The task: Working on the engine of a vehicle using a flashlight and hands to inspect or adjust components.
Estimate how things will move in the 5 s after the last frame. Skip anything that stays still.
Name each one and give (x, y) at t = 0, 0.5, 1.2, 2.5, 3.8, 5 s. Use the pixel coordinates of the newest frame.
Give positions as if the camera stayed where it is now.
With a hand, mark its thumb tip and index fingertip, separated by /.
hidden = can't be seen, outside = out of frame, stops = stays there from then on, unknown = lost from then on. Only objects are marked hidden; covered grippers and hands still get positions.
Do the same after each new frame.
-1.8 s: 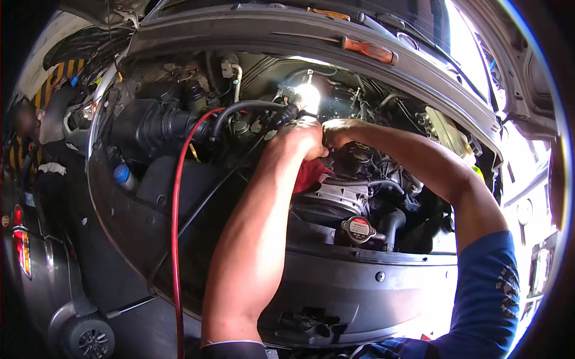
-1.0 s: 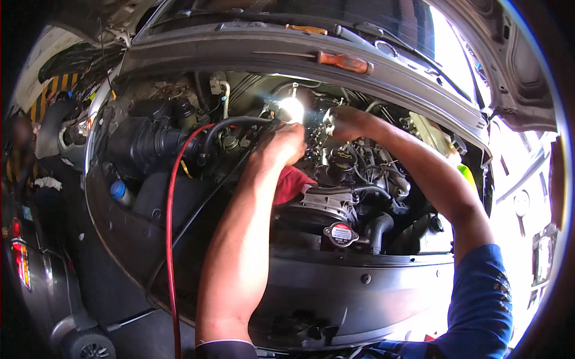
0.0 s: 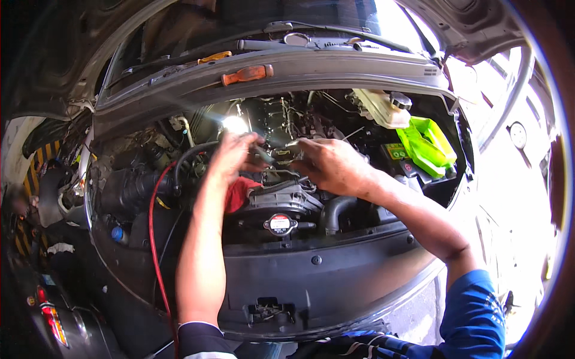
thin metal rod tool: (277, 149) hidden hidden (171, 146) hidden (285, 130)
left hand: (253, 137)/(262, 144) (234, 138)/(229, 138) (208, 130)/(206, 132) (177, 183)/(155, 182) (182, 193)/(168, 183) (310, 153)/(314, 152)
right hand: (299, 166)/(302, 153) (439, 233)/(444, 223) (419, 330)/(417, 330) (343, 346)/(342, 340) (325, 331)/(326, 326) (317, 166)/(315, 176)

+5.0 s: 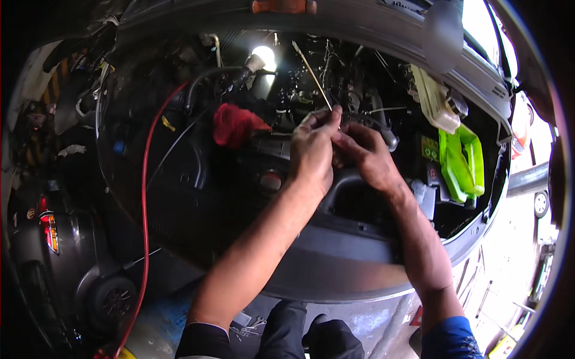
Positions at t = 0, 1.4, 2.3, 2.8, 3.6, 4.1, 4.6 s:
work light bulb with black handle: (253, 65) (259, 77) hidden hidden hidden hidden (256, 71)
thin metal rod tool: (314, 78) (304, 97) hidden hidden hidden hidden hidden
left hand: (334, 114)/(340, 113) (248, 82)/(248, 82) (237, 109)/(236, 103) (229, 130)/(227, 121) (225, 131)/(220, 123) (250, 110)/(241, 114) (252, 75)/(240, 74)
right hand: (336, 132)/(331, 140) (326, 103)/(325, 96) (312, 148)/(311, 115) (306, 156)/(308, 149) (305, 156)/(306, 153) (291, 110)/(292, 107) (299, 113)/(302, 111)

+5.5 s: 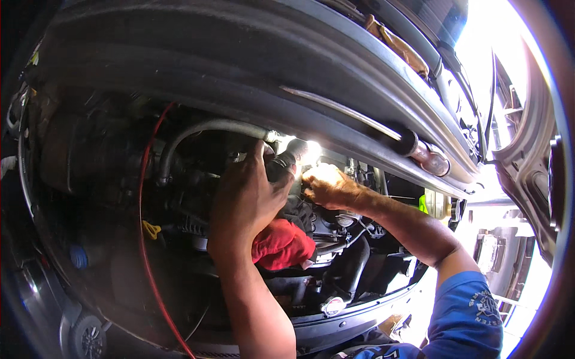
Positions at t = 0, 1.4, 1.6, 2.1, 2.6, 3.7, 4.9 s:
work light bulb with black handle: (292, 154) hidden (290, 156) (290, 156) (281, 151) stops

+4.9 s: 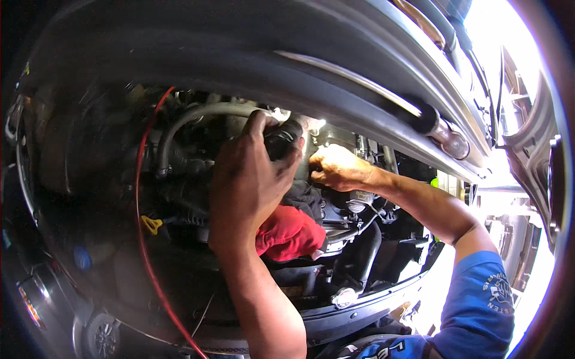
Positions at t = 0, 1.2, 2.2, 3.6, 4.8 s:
work light bulb with black handle: (289, 132) (285, 122) (292, 111) (288, 107) (236, 90)
left hand: (304, 142)/(273, 127) (303, 131)/(274, 112) (307, 136)/(281, 123) (302, 130)/(268, 114) (260, 112)/(225, 108)
right hand: (312, 172)/(313, 166) (311, 169)/(310, 158) (331, 160)/(323, 161) (320, 167)/(319, 162) (323, 166)/(335, 163)

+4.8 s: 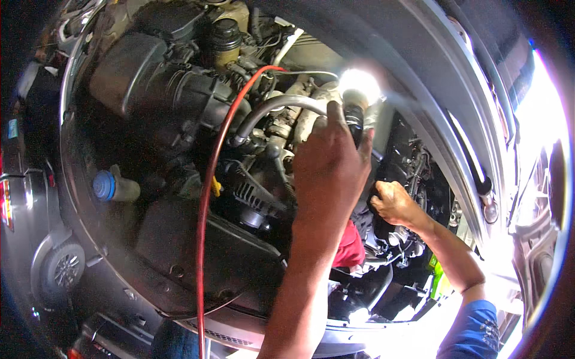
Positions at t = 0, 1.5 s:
work light bulb with black handle: (355, 103) (255, 64)
left hand: (369, 132)/(337, 113) (282, 103)/(257, 89)

